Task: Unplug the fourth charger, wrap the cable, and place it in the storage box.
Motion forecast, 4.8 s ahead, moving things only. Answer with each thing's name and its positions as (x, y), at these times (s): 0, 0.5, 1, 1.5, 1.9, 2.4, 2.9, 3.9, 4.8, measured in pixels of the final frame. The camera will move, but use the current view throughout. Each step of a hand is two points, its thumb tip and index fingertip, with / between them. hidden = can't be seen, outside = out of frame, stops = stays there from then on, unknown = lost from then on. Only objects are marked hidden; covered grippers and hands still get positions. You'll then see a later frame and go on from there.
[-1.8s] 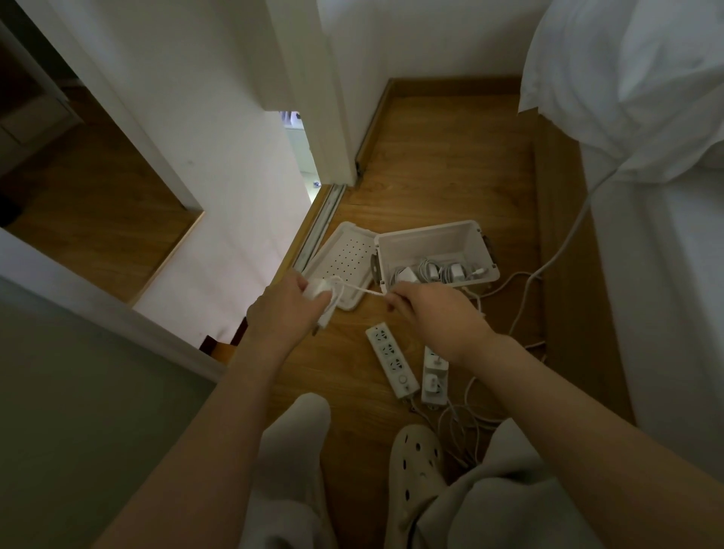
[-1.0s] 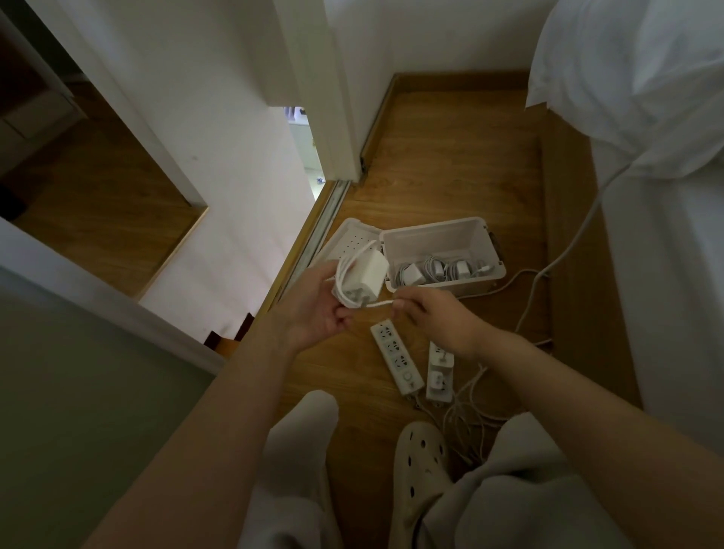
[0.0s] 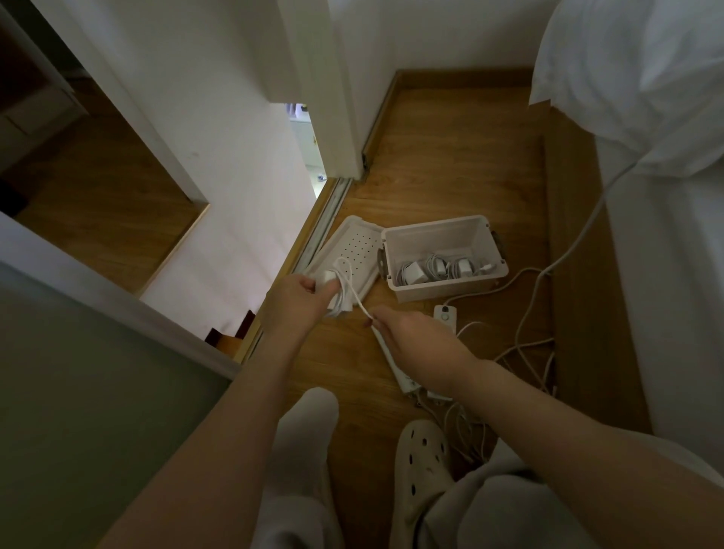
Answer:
small white charger with cable: (336, 291) (353, 258) (373, 322) (366, 330) (366, 308) (385, 309) (387, 279) (367, 277) (384, 267)
left hand: (340, 274)/(327, 293) (337, 251)/(356, 269) (376, 294)/(370, 317) (372, 311)/(362, 313) (369, 286)/(353, 286) (383, 280)/(393, 307) (403, 264)/(374, 256) (370, 256)/(378, 268) (375, 247)/(403, 258)
right hand: (373, 319)/(360, 319) (378, 319)/(369, 326) (417, 302)/(402, 306) (415, 301)/(397, 287) (396, 306)/(372, 273) (398, 289)/(396, 285) (403, 283)/(411, 306) (417, 246)/(395, 250) (419, 275)/(410, 295)

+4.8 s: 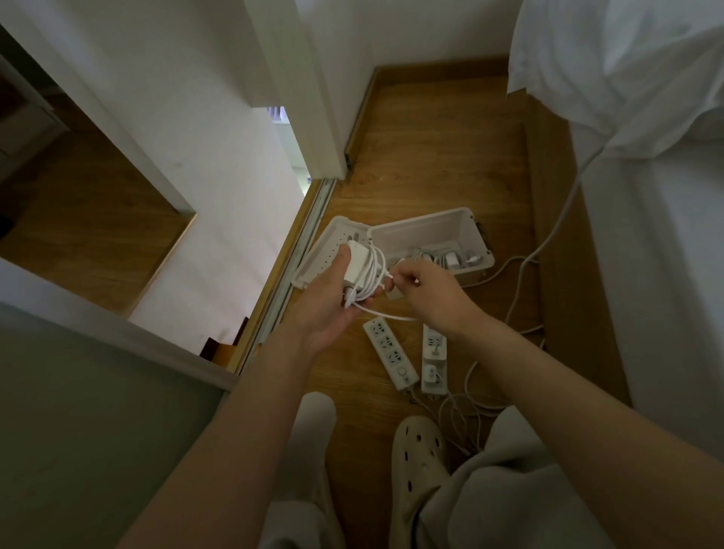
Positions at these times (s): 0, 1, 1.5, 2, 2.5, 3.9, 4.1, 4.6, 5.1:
small white charger with cable: (360, 267) (358, 269) (372, 269) (374, 278) (372, 292) (388, 264) (390, 264) (395, 261) (385, 266)
left hand: (349, 248)/(378, 257) (351, 248)/(379, 255) (374, 254)/(386, 249) (367, 255)/(392, 262) (375, 260)/(364, 275) (379, 244)/(401, 246) (379, 243)/(406, 249) (386, 242)/(400, 241) (385, 245)/(391, 244)
right hand: (395, 273)/(387, 293) (382, 284)/(371, 286) (394, 274)/(385, 269) (374, 274)/(372, 265) (392, 237)/(388, 237) (403, 267)/(420, 255) (406, 262)/(415, 243) (421, 269)/(414, 269) (403, 247)/(401, 239)

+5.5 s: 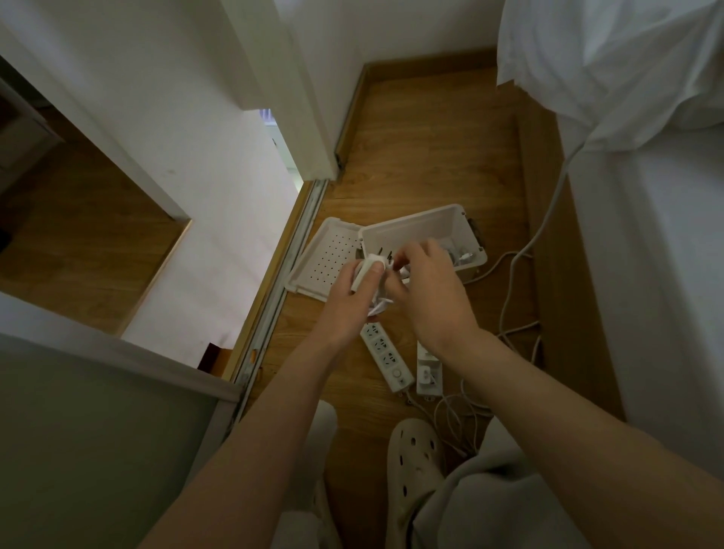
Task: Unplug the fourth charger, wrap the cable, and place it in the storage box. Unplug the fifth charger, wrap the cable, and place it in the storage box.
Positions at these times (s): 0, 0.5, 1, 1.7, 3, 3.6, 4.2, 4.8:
small white charger with cable: (371, 276) (372, 280) (342, 255) (360, 259) (380, 256) (377, 246) stops
large white charger with cable: (429, 354) (429, 354) (429, 354) (429, 354) (429, 354) (429, 354) (419, 335) (426, 339)
left hand: (375, 259)/(381, 255) (376, 263)/(378, 267) (350, 241)/(345, 234) (362, 258)/(360, 251) (370, 300)/(377, 290) (390, 350)/(396, 333) (407, 336)/(407, 320) (422, 361)/(421, 320)
right hand: (384, 262)/(390, 257) (382, 255)/(381, 256) (393, 243)/(390, 252) (349, 275)/(356, 260) (396, 256)/(387, 241) (409, 342)/(406, 334) (425, 336)/(416, 324) (428, 336)/(418, 326)

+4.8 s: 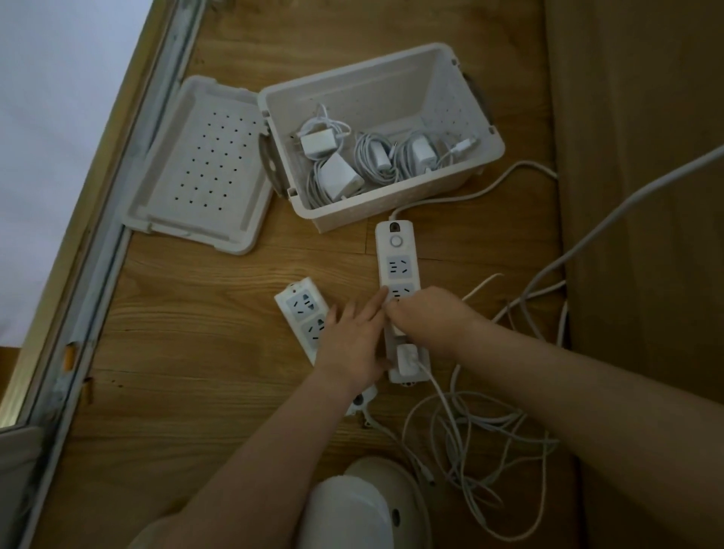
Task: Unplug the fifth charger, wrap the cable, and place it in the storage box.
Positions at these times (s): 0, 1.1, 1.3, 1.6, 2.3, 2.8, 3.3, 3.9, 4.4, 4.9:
large white charger with cable: (405, 324) (402, 268) (367, 237) (264, 240) hidden hidden hidden hidden hidden hidden
left hand: (394, 356)/(393, 286) (391, 282)/(408, 290) (348, 214)/(398, 247) (242, 191)/(328, 219) unknown
right hand: (409, 318)/(389, 298) (388, 253)/(421, 252) (347, 234)/(386, 207) (261, 272)/(269, 222) unknown

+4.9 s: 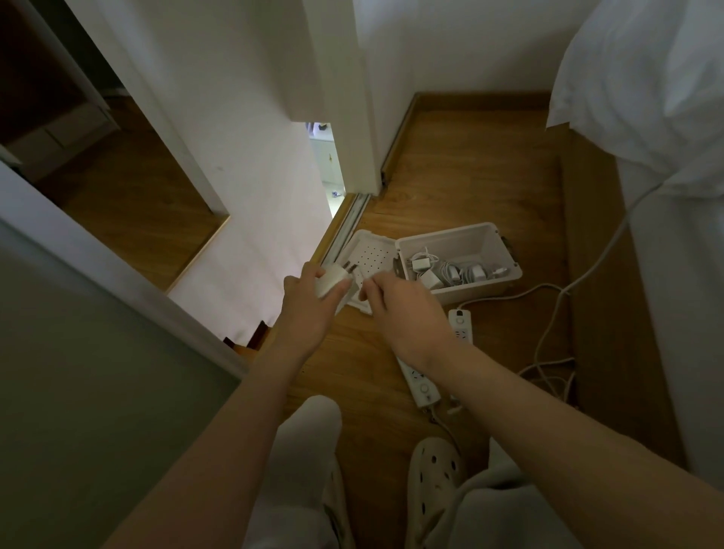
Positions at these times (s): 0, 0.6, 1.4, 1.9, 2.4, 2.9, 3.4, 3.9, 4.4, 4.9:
large white charger with cable: (334, 285) (323, 264) (350, 301) (350, 290) (331, 275) (330, 269) (351, 298) (352, 303) (357, 297) (350, 283)
left hand: (347, 275)/(324, 264) (309, 247)/(336, 254) (359, 280)/(355, 282) (353, 270)/(353, 270) (318, 261)/(318, 275) (313, 246)/(346, 262) (348, 266)/(367, 294) (350, 272)/(372, 301) (352, 270)/(373, 297) (342, 256)/(373, 279)
right hand: (363, 277)/(361, 296) (355, 337)/(354, 347) (390, 260)/(408, 277) (409, 245)/(418, 260) (345, 306)/(341, 307) (393, 308)/(393, 320) (415, 275)/(411, 274) (426, 243)/(395, 252) (419, 266)/(410, 272) (411, 289)/(398, 290)

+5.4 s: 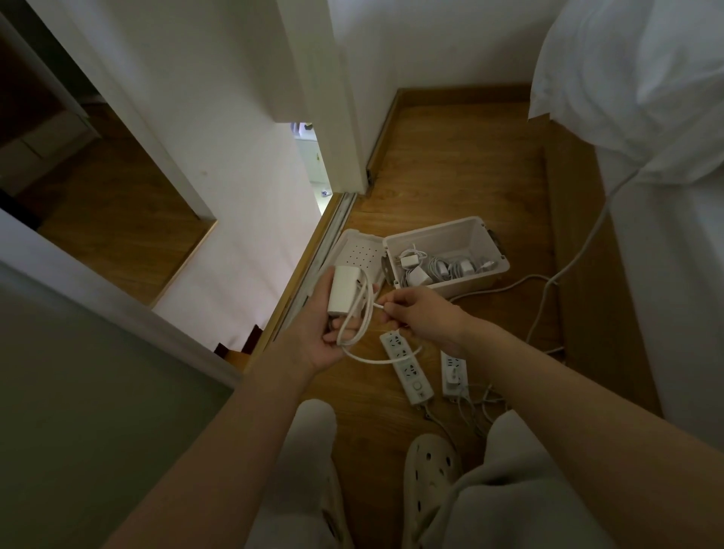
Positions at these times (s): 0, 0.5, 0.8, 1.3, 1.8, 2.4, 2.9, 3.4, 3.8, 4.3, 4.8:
large white charger with cable: (344, 291) (340, 302) (344, 300) (352, 304) (343, 314) (317, 308) (316, 289) (335, 289) (343, 299) (337, 301) (349, 301)
left hand: (342, 268)/(378, 293) (343, 281)/(368, 307) (339, 278)/(366, 303) (343, 280)/(367, 309) (331, 282)/(357, 311) (299, 288)/(329, 308) (304, 270)/(338, 283) (327, 267)/(361, 286) (335, 278)/(365, 300) (329, 280)/(355, 298) (339, 275)/(364, 301)
right hand: (384, 304)/(374, 310) (373, 314)/(361, 319) (370, 296)/(365, 300) (359, 291)/(360, 278) (351, 279)/(348, 272) (389, 275)/(383, 268) (386, 284)/(379, 283) (365, 302)/(352, 287) (364, 287)/(356, 277) (352, 293)/(353, 285) (378, 276)/(369, 267)

